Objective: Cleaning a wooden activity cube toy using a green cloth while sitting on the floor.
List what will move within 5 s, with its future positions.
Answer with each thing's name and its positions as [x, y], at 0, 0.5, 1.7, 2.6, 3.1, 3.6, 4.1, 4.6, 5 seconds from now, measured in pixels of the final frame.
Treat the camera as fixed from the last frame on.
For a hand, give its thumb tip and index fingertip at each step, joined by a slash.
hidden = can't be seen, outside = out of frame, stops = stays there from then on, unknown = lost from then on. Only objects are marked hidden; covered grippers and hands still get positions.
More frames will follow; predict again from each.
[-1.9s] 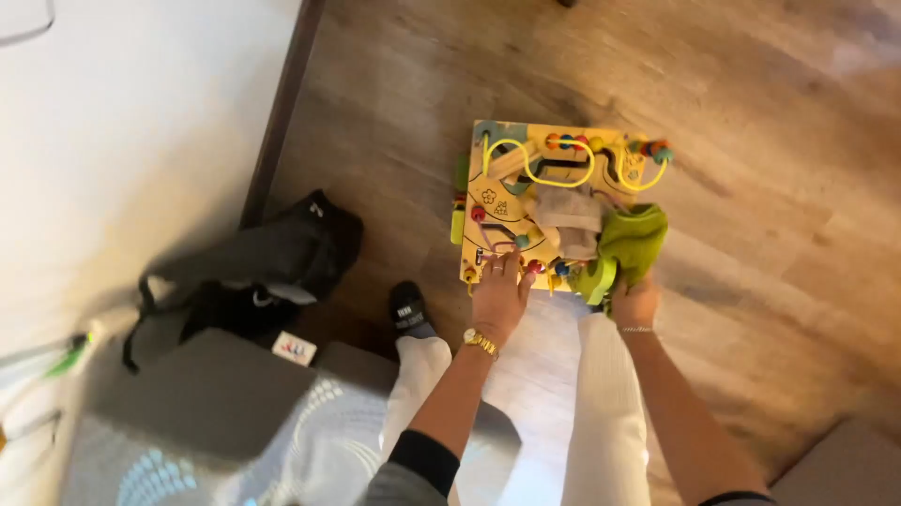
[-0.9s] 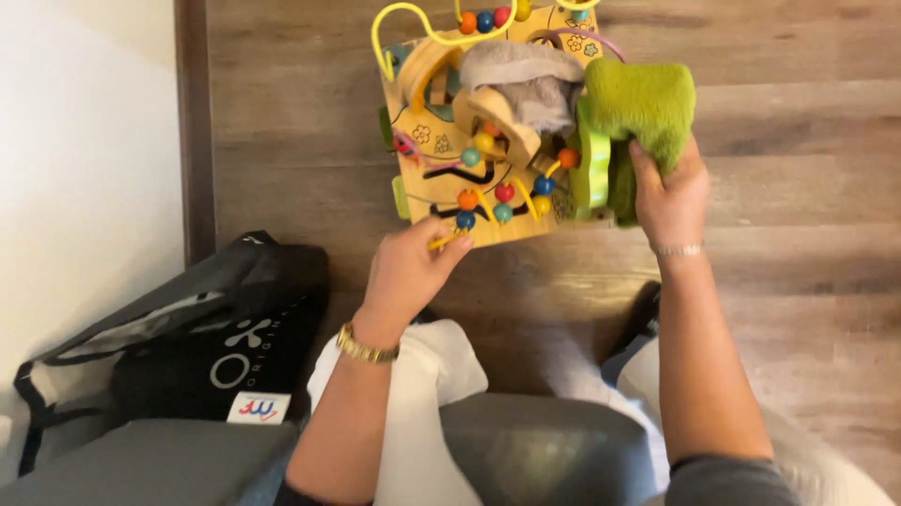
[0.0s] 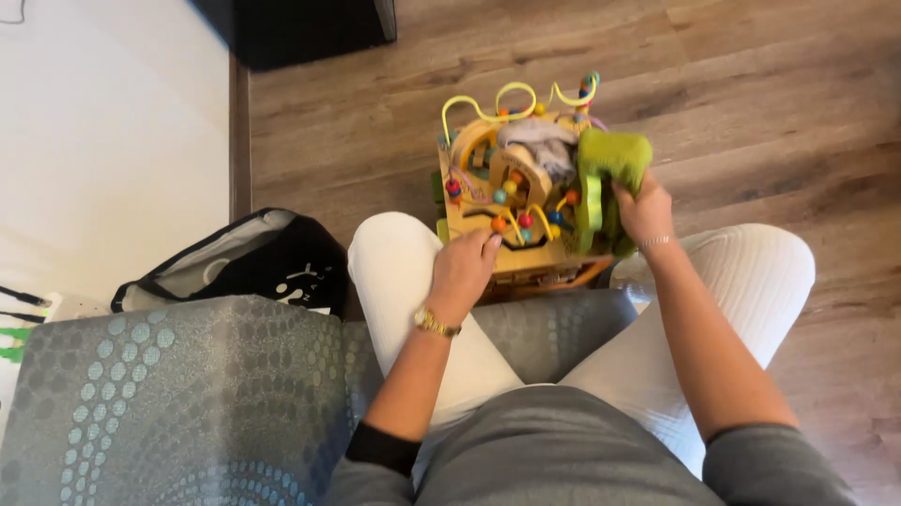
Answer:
wooden activity cube with bead maze: [524, 197] [549, 217] [522, 197] [531, 188] stops
green cloth: [617, 166] [643, 223] [616, 189] [636, 177] [627, 179] [637, 170] [630, 169] stops
grey cloth: [539, 146] [539, 146] [539, 146] [528, 130] [514, 85] [505, 50] [497, 24] [481, 82] [485, 87]
left hand: [500, 237]/[488, 251] [513, 283]/[489, 290] [476, 243]/[456, 254] [591, 160]/[581, 127] [486, 68]/[483, 47] unknown
right hand: [616, 185]/[631, 172] [638, 244]/[654, 245] [618, 208]/[630, 190] [629, 199]/[656, 194] [630, 200]/[652, 192] [638, 195]/[667, 189] [639, 197]/[656, 193] stops

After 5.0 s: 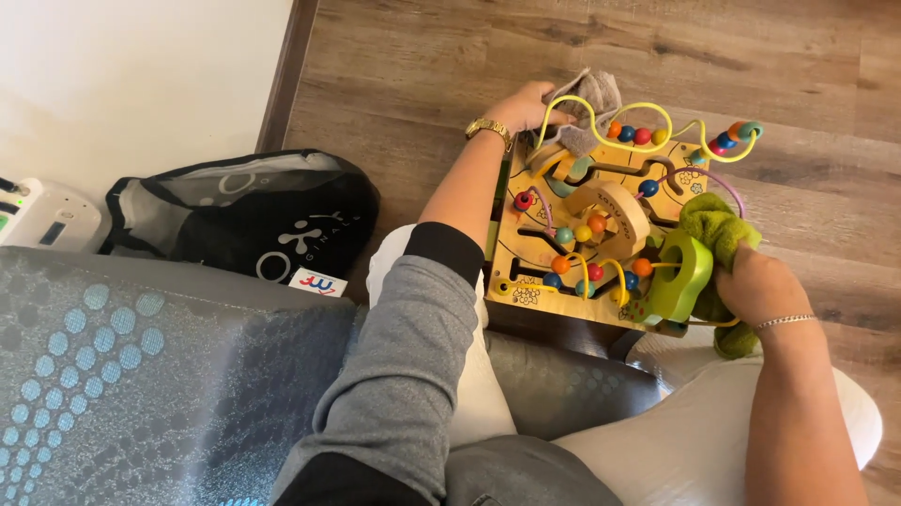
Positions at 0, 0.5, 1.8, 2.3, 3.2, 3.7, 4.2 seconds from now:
green cloth: [721, 242] [734, 246] [634, 223] [634, 226] [625, 210] [615, 218] [664, 236]
grey cloth: [584, 110] [525, 54] hidden hidden hidden hidden hidden
left hand: [577, 122]/[559, 115] [523, 60]/[511, 61] [608, 248]/[628, 177] [612, 246]/[636, 172] [595, 170]/[591, 166] [623, 184]/[622, 165] [635, 180]/[623, 155]
right hand: [725, 271]/[739, 269] [736, 256]/[759, 266] unknown

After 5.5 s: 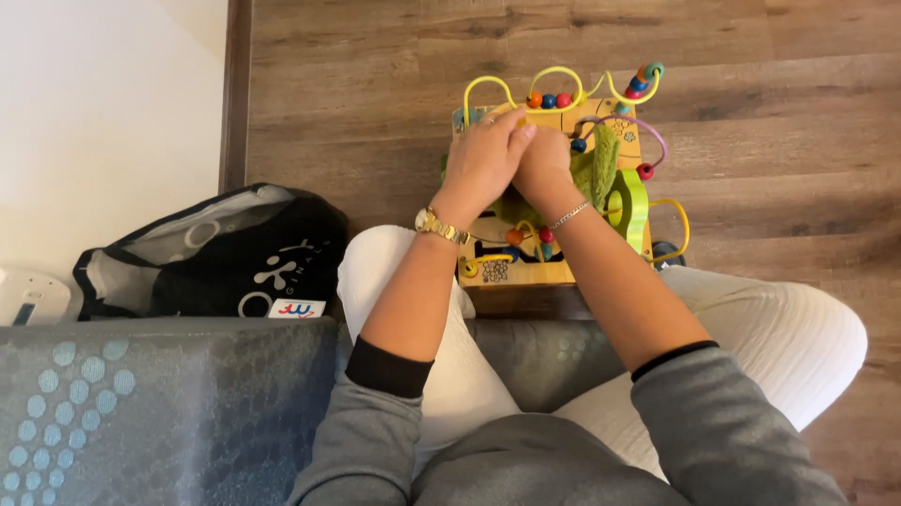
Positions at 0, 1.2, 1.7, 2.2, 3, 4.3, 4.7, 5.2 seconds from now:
green cloth: [591, 176] [594, 114] [619, 137] [656, 150] [629, 127] [564, 190] [600, 211] [607, 135]
left hand: [533, 127]/[526, 114] [575, 179]/[577, 150] [578, 176]/[569, 133] [575, 180]/[570, 134] [586, 147]/[569, 74] [526, 120]/[534, 93] [529, 115]/[538, 88] [586, 115]/[557, 106]
right hand: [520, 151]/[525, 153] [607, 141]/[607, 119] [625, 152]/[627, 145] [578, 137]/[571, 136] [645, 122]/[651, 89] [565, 193]/[547, 143] [534, 155]/[532, 139] [617, 99]/[640, 37]

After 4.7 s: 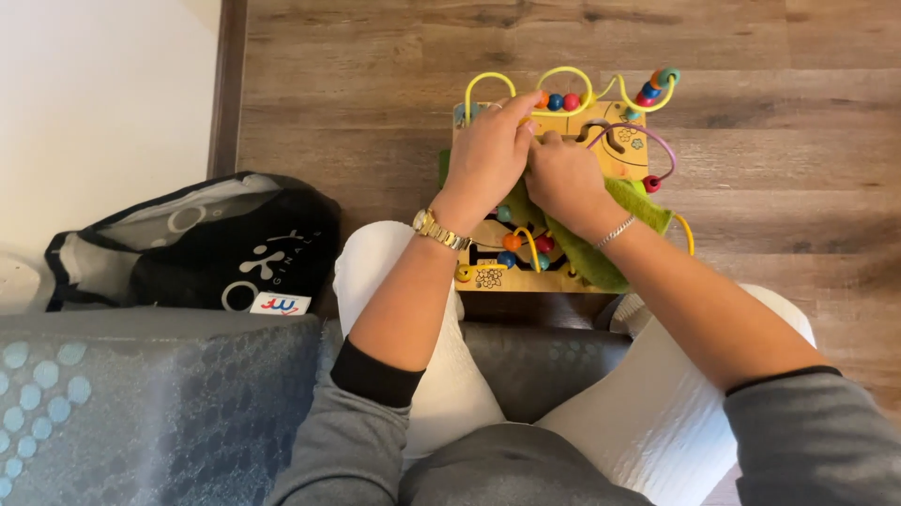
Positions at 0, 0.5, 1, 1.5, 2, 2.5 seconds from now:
green cloth: [598, 225] [611, 153] [583, 160] [541, 135] [559, 140] [621, 178]
left hand: [530, 123]/[541, 93] [590, 131]/[560, 116] [515, 70]/[525, 93] [466, 54]/[475, 70] [458, 52]/[455, 29] [605, 147]/[565, 33]
right hand: [534, 162]/[533, 145] [624, 115]/[654, 50] [624, 204]/[601, 162] [643, 163]/[612, 106] [642, 141]/[639, 104] [674, 187]/[657, 183]

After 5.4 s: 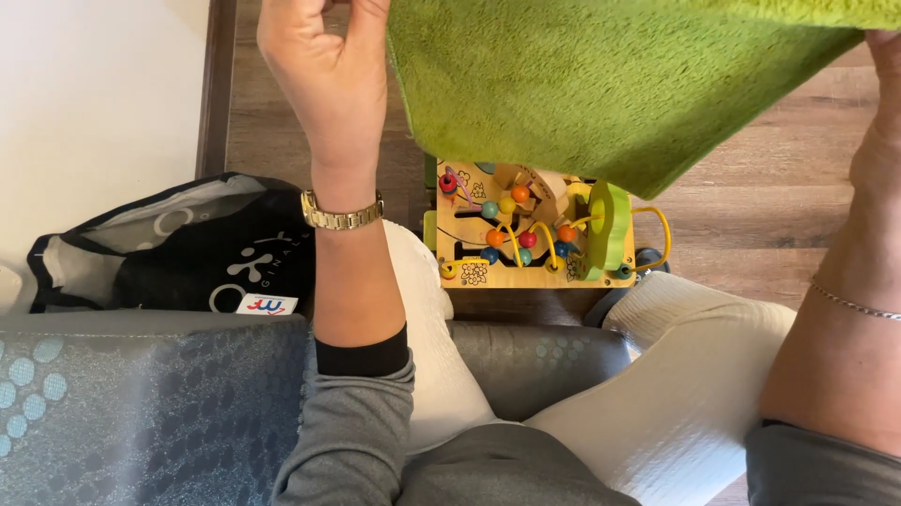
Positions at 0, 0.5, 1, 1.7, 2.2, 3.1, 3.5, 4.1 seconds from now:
wooden activity cube with bead maze: [535, 200] [535, 200] [535, 200] [535, 200] [535, 200] [535, 200] [535, 200] [525, 216]
green cloth: hidden [654, 121] [656, 72] [606, 67] [640, 64] [627, 98] [505, 147] [537, 167]

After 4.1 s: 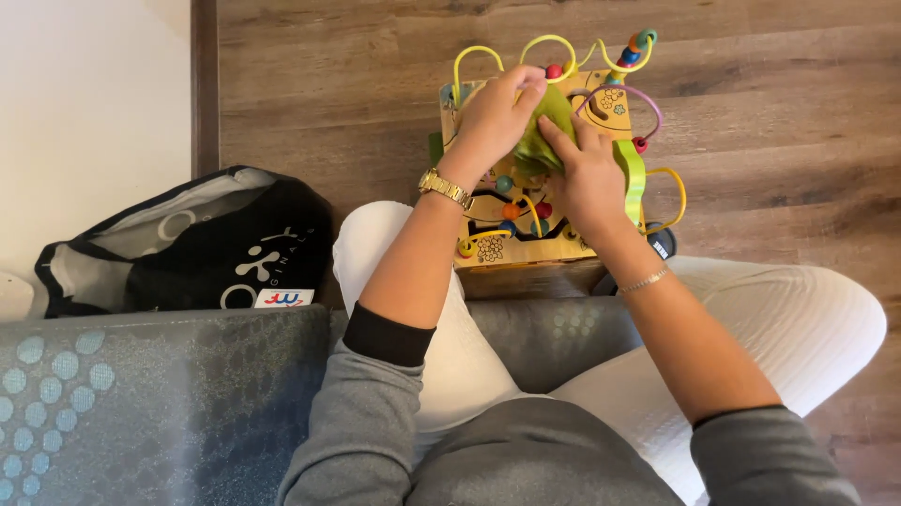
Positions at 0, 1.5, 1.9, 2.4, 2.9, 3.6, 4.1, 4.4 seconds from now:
wooden activity cube with bead maze: [541, 176] [538, 165] [542, 161] [537, 164] [534, 160] [526, 153] stops
green cloth: [546, 129] [647, 128] [610, 127] [646, 178] [638, 165] [643, 205] [632, 146] [629, 141]
left hand: [542, 83]/[546, 86] [577, 137]/[570, 95] [572, 141]/[574, 99] [567, 152]/[570, 99] [560, 144]/[567, 91] [558, 125]/[545, 113] stops
right hand: [556, 178]/[545, 121] [611, 165]/[634, 119] [598, 114]/[620, 105] [628, 227]/[640, 189] [625, 199]/[665, 153] [644, 222]/[671, 177] [593, 149]/[616, 105] [597, 147]/[585, 113]

